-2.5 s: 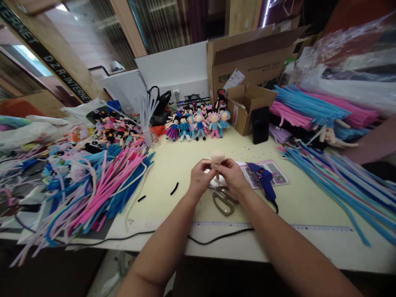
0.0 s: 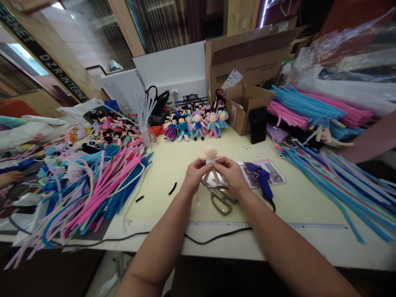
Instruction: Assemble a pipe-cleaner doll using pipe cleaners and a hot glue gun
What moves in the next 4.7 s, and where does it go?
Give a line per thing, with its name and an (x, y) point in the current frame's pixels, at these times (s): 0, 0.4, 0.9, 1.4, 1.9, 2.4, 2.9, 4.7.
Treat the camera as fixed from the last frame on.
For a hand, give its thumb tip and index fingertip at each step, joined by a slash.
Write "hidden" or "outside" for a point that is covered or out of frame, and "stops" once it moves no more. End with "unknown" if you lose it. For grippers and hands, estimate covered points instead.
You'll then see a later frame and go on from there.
peach pipe-cleaner doll: (211, 163) (210, 162) (202, 155) (200, 153) (207, 158) (209, 159) stops
left hand: (212, 165)/(210, 164) (213, 165)/(210, 163) (207, 159)/(203, 159) (202, 159)/(202, 158) (210, 163)/(207, 161) (213, 165)/(210, 162) stops
right hand: (213, 164)/(214, 164) (214, 164)/(215, 164) (218, 159)/(214, 155) (255, 171)/(245, 162) (389, 170)/(375, 166) (358, 175)/(361, 177) (380, 168)/(377, 166) (385, 162)/(380, 158)

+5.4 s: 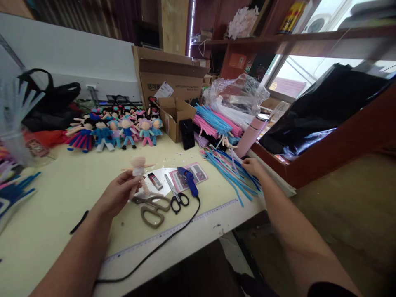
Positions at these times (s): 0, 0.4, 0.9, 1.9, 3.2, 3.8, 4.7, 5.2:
white pipe cleaner: (236, 157) (241, 155) (241, 154) (223, 161) (210, 184) (208, 186) (208, 186) hidden
right hand: (242, 166)/(242, 166) (244, 161)/(245, 163) (247, 163)/(246, 162) (229, 168)/(226, 169) (209, 174)/(208, 174) (237, 175)/(238, 171) (226, 167)/(224, 163) (198, 175)/(199, 174)

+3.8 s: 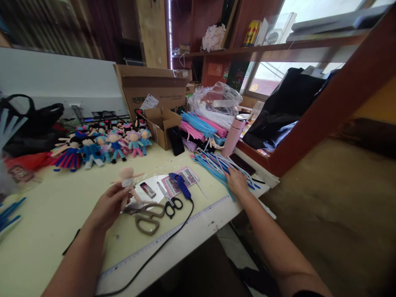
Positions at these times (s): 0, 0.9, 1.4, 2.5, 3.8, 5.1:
peach pipe-cleaner doll: (127, 181) (127, 183) (125, 186) (120, 186) stops
blue hot glue gun: (179, 182) (179, 182) (179, 182) (177, 175) (148, 180) (142, 181)
left hand: (132, 189)/(131, 184) (131, 189)/(131, 186) (129, 191)/(129, 187) (120, 188)/(124, 186) stops
right hand: (226, 173)/(226, 170) (213, 167)/(211, 164) (190, 178)/(190, 178) (174, 182)/(177, 181) (148, 187)/(150, 186) (147, 187)/(150, 185)

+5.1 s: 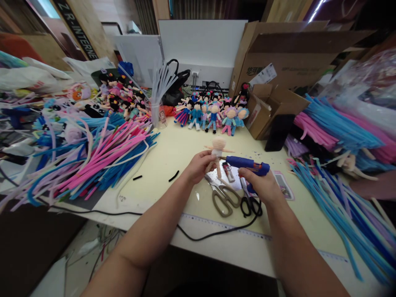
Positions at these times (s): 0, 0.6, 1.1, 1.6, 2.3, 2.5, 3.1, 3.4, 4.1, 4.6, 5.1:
peach pipe-cleaner doll: (217, 153) (218, 153) (217, 153) (218, 153) (218, 153) (215, 151) (221, 154) (226, 158) (228, 161) (228, 160) (225, 157)
blue hot glue gun: (246, 164) (248, 164) (247, 164) (248, 164) (248, 164) (260, 161) (270, 174) stops
left hand: (218, 156)/(218, 156) (217, 156)/(218, 156) (218, 155)/(218, 156) (218, 155)/(219, 156) (218, 155)/(218, 156) (215, 153)/(215, 153) (221, 157)/(220, 156) (225, 161)/(225, 161) (228, 163)/(228, 163) (228, 164)/(227, 164) (225, 160)/(224, 160)
right hand: (239, 169)/(237, 167) (239, 169)/(237, 167) (239, 169)/(237, 167) (240, 168)/(238, 166) (240, 169)/(239, 169) (250, 166)/(249, 168) (262, 174)/(265, 163) (232, 165)/(231, 169) (231, 164)/(230, 170) (232, 165)/(231, 170) (250, 160)/(244, 164)

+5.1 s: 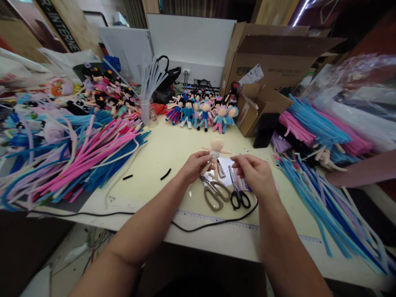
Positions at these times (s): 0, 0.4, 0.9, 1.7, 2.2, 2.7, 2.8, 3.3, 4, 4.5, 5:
peach pipe-cleaner doll: (215, 154) (212, 153) (211, 151) (211, 152) (212, 152) (212, 152) (212, 152) (211, 152) (211, 151) (209, 150) (208, 148)
blue hot glue gun: (252, 170) (252, 171) (256, 159) (237, 164) (238, 164) (238, 164) (238, 164) (238, 164) (239, 164) (242, 163) (255, 178)
left hand: (215, 157)/(214, 157) (212, 155)/(212, 154) (210, 153)/(210, 154) (211, 154)/(210, 154) (211, 154)/(211, 155) (211, 154)/(211, 155) (211, 154)/(211, 155) (211, 154)/(211, 155) (211, 154)/(211, 154) (208, 152)/(208, 153) (207, 151)/(206, 152)
right hand: (238, 156)/(232, 160) (254, 172)/(259, 164) (250, 166)/(247, 164) (231, 168)/(230, 167) (231, 168)/(230, 166) (231, 168)/(230, 166) (231, 168)/(230, 166) (231, 167)/(231, 165) (231, 168)/(231, 166) (235, 166)/(235, 165) (251, 184)/(252, 179)

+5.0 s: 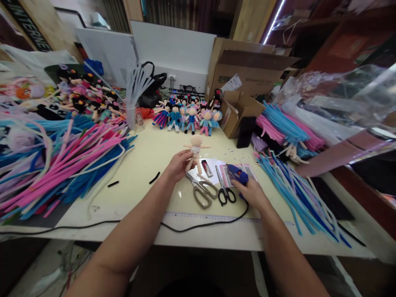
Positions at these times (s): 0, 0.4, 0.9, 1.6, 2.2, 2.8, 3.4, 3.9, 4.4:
peach pipe-cleaner doll: (196, 150) (198, 152) (200, 153) (200, 154) (197, 149) (186, 143) stops
white pipe cleaner: hidden (252, 190) (228, 169) (211, 163) (209, 166) (212, 165) (209, 166) stops
left hand: (195, 152)/(194, 154) (198, 155)/(197, 155) (199, 157)/(200, 155) (199, 157)/(199, 155) (197, 154)/(199, 153) (186, 147)/(187, 147) (191, 150)/(192, 150) stops
right hand: (236, 181)/(237, 177) (246, 172)/(249, 175) (226, 165)/(223, 159) (209, 164)/(209, 167) stops

